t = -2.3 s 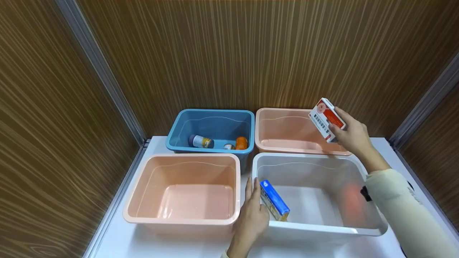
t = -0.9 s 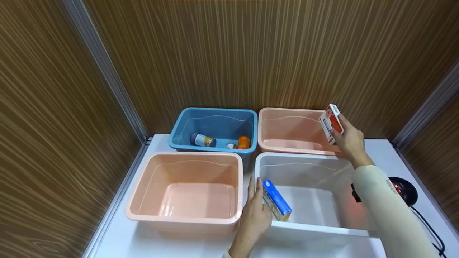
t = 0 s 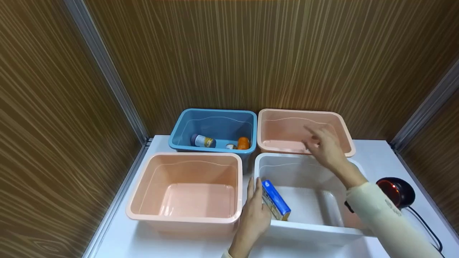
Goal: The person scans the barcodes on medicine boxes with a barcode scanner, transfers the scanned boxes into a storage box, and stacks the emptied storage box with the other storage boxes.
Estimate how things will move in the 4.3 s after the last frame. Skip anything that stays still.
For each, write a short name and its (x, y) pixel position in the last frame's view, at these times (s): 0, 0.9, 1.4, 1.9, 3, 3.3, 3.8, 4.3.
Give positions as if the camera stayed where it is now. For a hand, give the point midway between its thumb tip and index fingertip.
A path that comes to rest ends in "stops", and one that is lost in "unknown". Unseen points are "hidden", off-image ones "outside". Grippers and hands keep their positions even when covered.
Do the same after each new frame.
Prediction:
blue, white and yellow medicine box: (275, 200) (275, 200) (274, 198) (288, 191) (322, 135) (325, 138) (322, 136) (322, 133)
right hand: (307, 132) (276, 182) (271, 191) (284, 182) (327, 137) (326, 130) (325, 129) (328, 126)

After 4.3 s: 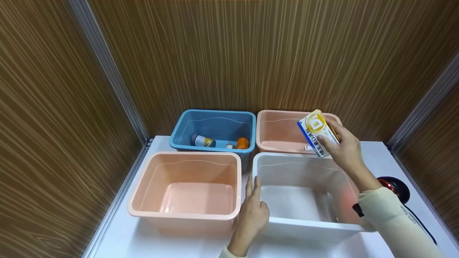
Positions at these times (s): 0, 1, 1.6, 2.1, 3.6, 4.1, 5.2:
blue, white and yellow medicine box: (318, 133) (359, 136) (387, 157) (383, 192) (388, 185) (381, 158) (330, 117)
right hand: (325, 126) (374, 130) (406, 156) (401, 189) (411, 184) (400, 154) (343, 109)

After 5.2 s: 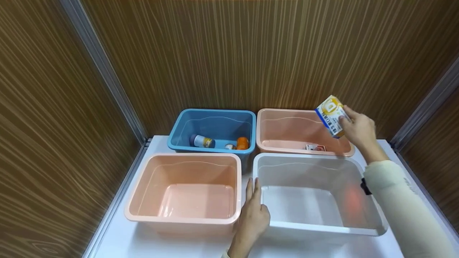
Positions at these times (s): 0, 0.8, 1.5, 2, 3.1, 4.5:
blue, white and yellow medicine box: (334, 116) (332, 127) (326, 128) (294, 146) stops
right hand: (346, 108) (342, 122) (335, 125) (338, 128) (367, 181) (366, 192)

